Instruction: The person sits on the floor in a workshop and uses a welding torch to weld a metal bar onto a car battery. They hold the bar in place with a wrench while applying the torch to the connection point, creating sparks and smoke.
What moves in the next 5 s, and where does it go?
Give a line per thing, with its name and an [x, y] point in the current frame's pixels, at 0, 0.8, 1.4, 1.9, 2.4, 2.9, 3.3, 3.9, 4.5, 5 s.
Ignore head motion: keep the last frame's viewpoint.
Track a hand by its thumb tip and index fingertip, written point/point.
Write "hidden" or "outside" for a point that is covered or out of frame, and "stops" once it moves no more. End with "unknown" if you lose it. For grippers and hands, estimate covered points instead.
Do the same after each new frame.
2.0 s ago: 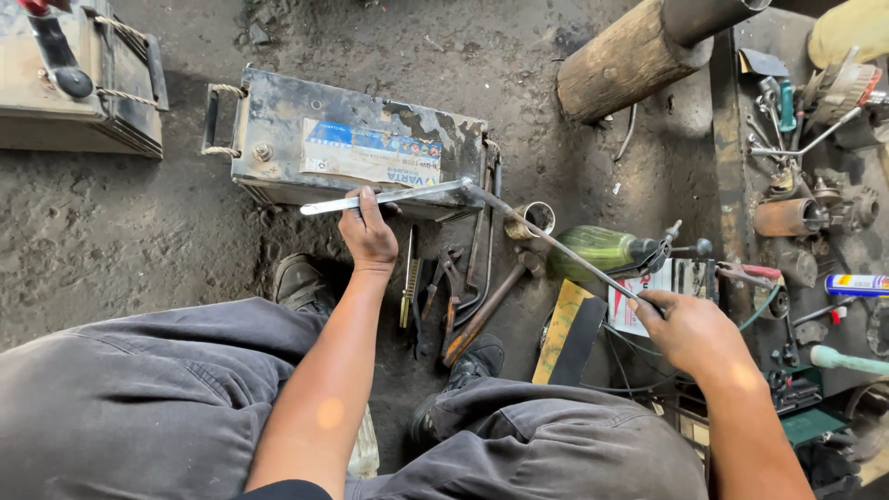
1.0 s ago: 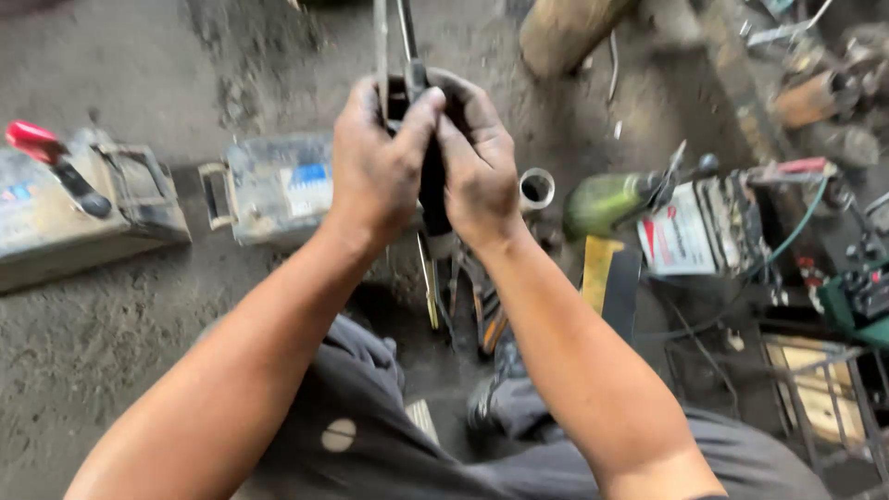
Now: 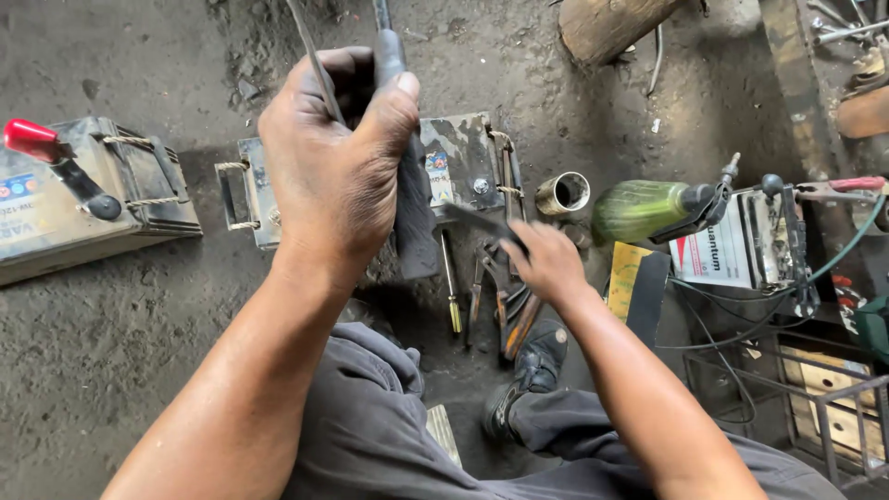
flat silver solder bar: [317, 67] [306, 57] [446, 65] [663, 210] [573, 186] [566, 194] [470, 187] [461, 184] [454, 178] [461, 168]
soldering iron with thick gray handle: [388, 42] [381, 30] [479, 85] [795, 131] outside [859, 196] outside outside outside [862, 247]
black-handled wire brush: [483, 225] [516, 201] [436, 325] stops
left hand: [405, 78]/[390, 73] [403, 75]/[389, 69] [498, 125]/[489, 112] [698, 213]/[698, 190] [596, 183]/[587, 184] [583, 195]/[572, 196] [508, 181]/[490, 192] [485, 176]/[470, 187] [480, 171]/[464, 188] [485, 159]/[472, 169]
right hand: [504, 245]/[512, 223] [538, 219]/[544, 205] [547, 246]/[517, 217] [737, 269]/[745, 232] [883, 317]/outside [843, 324]/[855, 291] [859, 308]/[878, 280] [861, 291]/[865, 271] [855, 291]/[856, 265] [832, 271]/[848, 271]

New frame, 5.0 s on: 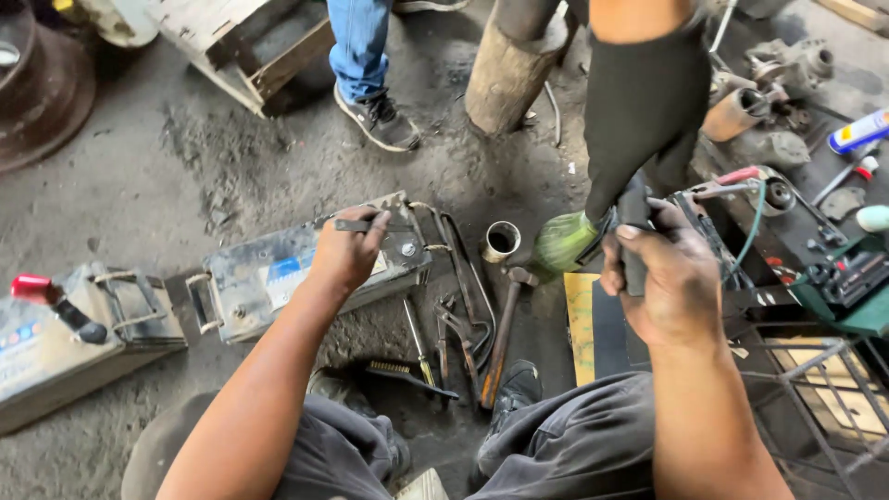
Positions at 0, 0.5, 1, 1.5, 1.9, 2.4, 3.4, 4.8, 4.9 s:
flat silver solder bar: [372, 226] [347, 231] [260, 235] [228, 222] [205, 226] [181, 227] [174, 221] [211, 215] [220, 208]
black-handled wire brush: [410, 378] [410, 378] [410, 378] [412, 361] [432, 226] [423, 234] [441, 200] [468, 217] [487, 288]
left hand: [387, 215]/[384, 226] [373, 215]/[367, 235] [291, 195]/[299, 211] [261, 170]/[277, 183] [223, 172]/[255, 181] [187, 173]/[226, 180] [176, 169]/[217, 182] [223, 169]/[244, 179] [228, 175]/[254, 189]
right hand: [623, 231]/[634, 228] [660, 213]/[650, 202] [446, 385]/[458, 383] [421, 383]/[421, 354] [421, 245]/[421, 236] [425, 267]/[432, 251] [445, 229]/[451, 216] [460, 243]/[471, 226] [479, 302]/[497, 296]

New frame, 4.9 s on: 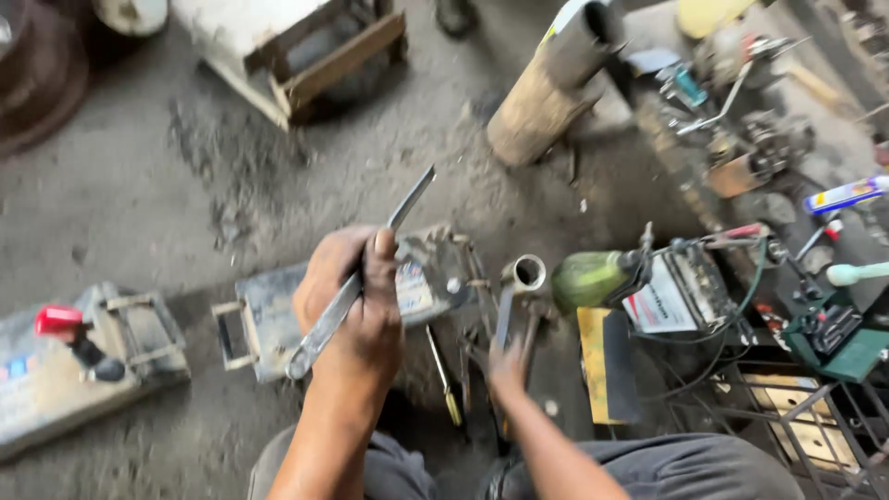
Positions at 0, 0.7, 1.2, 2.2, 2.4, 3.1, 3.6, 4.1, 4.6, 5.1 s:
flat silver solder bar: [361, 275] [394, 260] [393, 246] [519, 274] [526, 272] [522, 278] [420, 253] [406, 262] stops
soldering iron with long black rod handle: hidden hidden [689, 154] [594, 285] [584, 290] [637, 265] [574, 347] [513, 391] [506, 387] [504, 384]
black-handled wire brush: [503, 322] [478, 377] stops
left hand: [381, 243]/[389, 253] [407, 236]/[411, 247] [418, 214]/[421, 228] [551, 264]/[544, 271] [537, 265]/[535, 266] [536, 275]/[526, 285] [432, 246]/[430, 263] [416, 254]/[418, 263] stops

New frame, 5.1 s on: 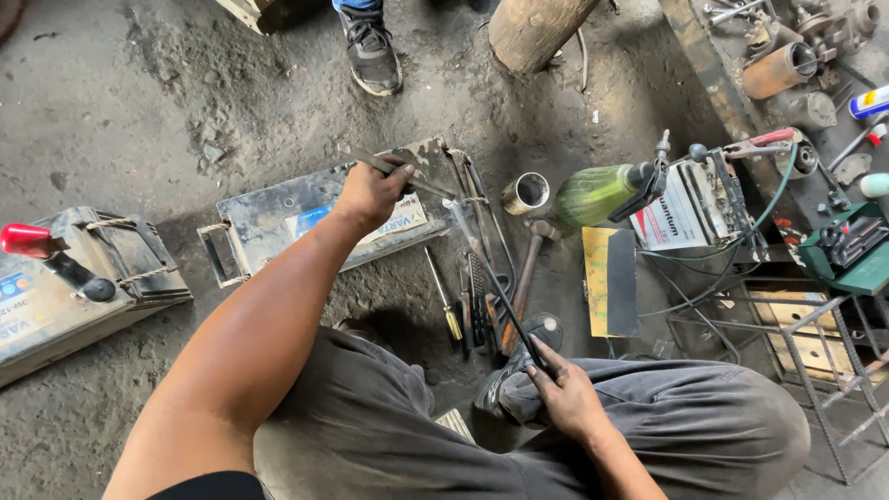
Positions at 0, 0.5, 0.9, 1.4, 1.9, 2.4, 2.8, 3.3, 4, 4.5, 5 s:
flat silver solder bar: [397, 174] [386, 153] [385, 156] [400, 171] [402, 167] [399, 165] [399, 164] [398, 165] [396, 162] [398, 164] [390, 154]
soldering iron with long black rod handle: [501, 299] [502, 296] [503, 291] [507, 291] [512, 284] [523, 286] [516, 288] stops
left hand: [410, 167]/[413, 173] [403, 148]/[406, 155] [403, 149]/[406, 158] [410, 162]/[412, 174] [407, 158]/[406, 176] [407, 158]/[409, 166] [412, 161]/[415, 170] [412, 160]/[412, 168] [408, 159]/[406, 172] [412, 160]/[411, 177] [403, 152]/[405, 164]
right hand: [529, 368]/[529, 336] [529, 369]/[532, 336] [533, 370]/[536, 337] [535, 364]/[538, 333] [559, 365]/[549, 322] [559, 365]/[557, 327] [553, 364]/[552, 329] [547, 361]/[545, 327] stops

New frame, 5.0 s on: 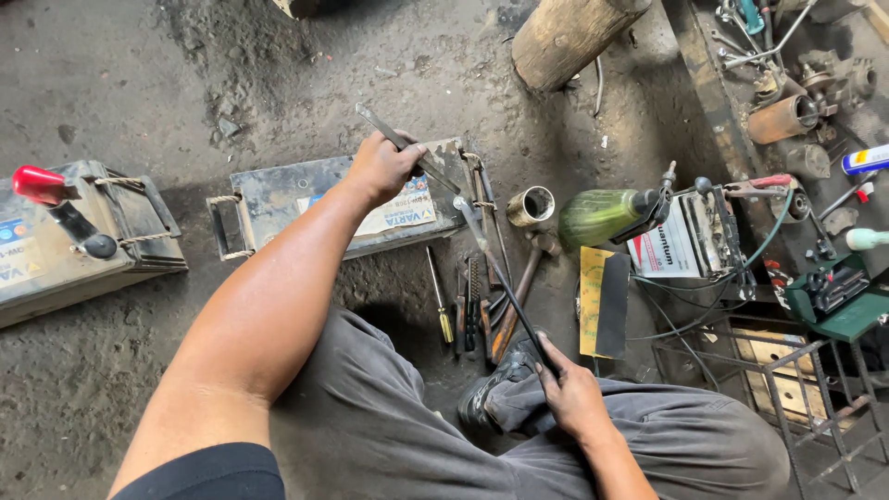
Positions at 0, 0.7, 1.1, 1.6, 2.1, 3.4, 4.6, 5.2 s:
flat silver solder bar: [408, 149] [399, 135] [545, 183] [546, 232] [433, 286] [415, 278] [424, 272] [422, 269]
soldering iron with long black rod handle: [508, 292] [550, 294] [697, 166] [622, 113] [588, 214] [570, 226] [576, 222] [576, 217]
left hand: [422, 149]/[421, 161] [414, 132]/[418, 146] [555, 186]/[544, 189] [557, 223]/[556, 225] [427, 282]/[431, 275] [410, 274]/[415, 266] [420, 268]/[424, 263] [418, 264]/[422, 259]
right hand: [538, 369]/[539, 334] [586, 386]/[589, 347] [695, 277]/[707, 255] [674, 206]/[675, 179] [666, 258]/[656, 233] [635, 256]/[624, 235] [648, 252]/[638, 230] [647, 242]/[637, 220]

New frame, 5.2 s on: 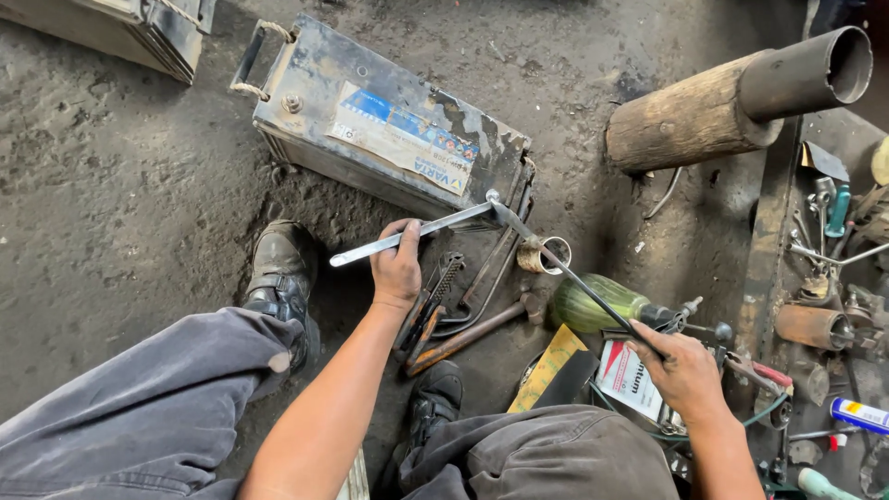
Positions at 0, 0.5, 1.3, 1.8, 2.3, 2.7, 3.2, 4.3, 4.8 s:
flat silver solder bar: [413, 232] [409, 256] [552, 266] [471, 263] [425, 239] [416, 236] [695, 193] outside [386, 76]
soldering iron with long black rod handle: [581, 285] [584, 281] [644, 258] [668, 268] [659, 266] [596, 292] [663, 155] outside outside
yellow-handled screwdriver: [434, 250] [434, 250] [434, 250] [434, 250] [434, 250] [434, 250] hidden [438, 283] [509, 253]
left hand: [413, 224]/[419, 224] [408, 245]/[414, 246] [558, 275]/[551, 272] [478, 251]/[488, 258] [432, 228]/[434, 227] [423, 225]/[429, 224] [714, 261]/[674, 221] [328, 70]/[289, 25] [318, 154]/[347, 87]
right hand: [632, 348]/[634, 323] [637, 346]/[637, 321] [667, 361]/[678, 344] [680, 370]/[689, 353] [673, 374]/[684, 355] [641, 379]/[646, 354] [710, 238]/[660, 221] [445, 323]/[456, 321] [517, 298]/[526, 278]

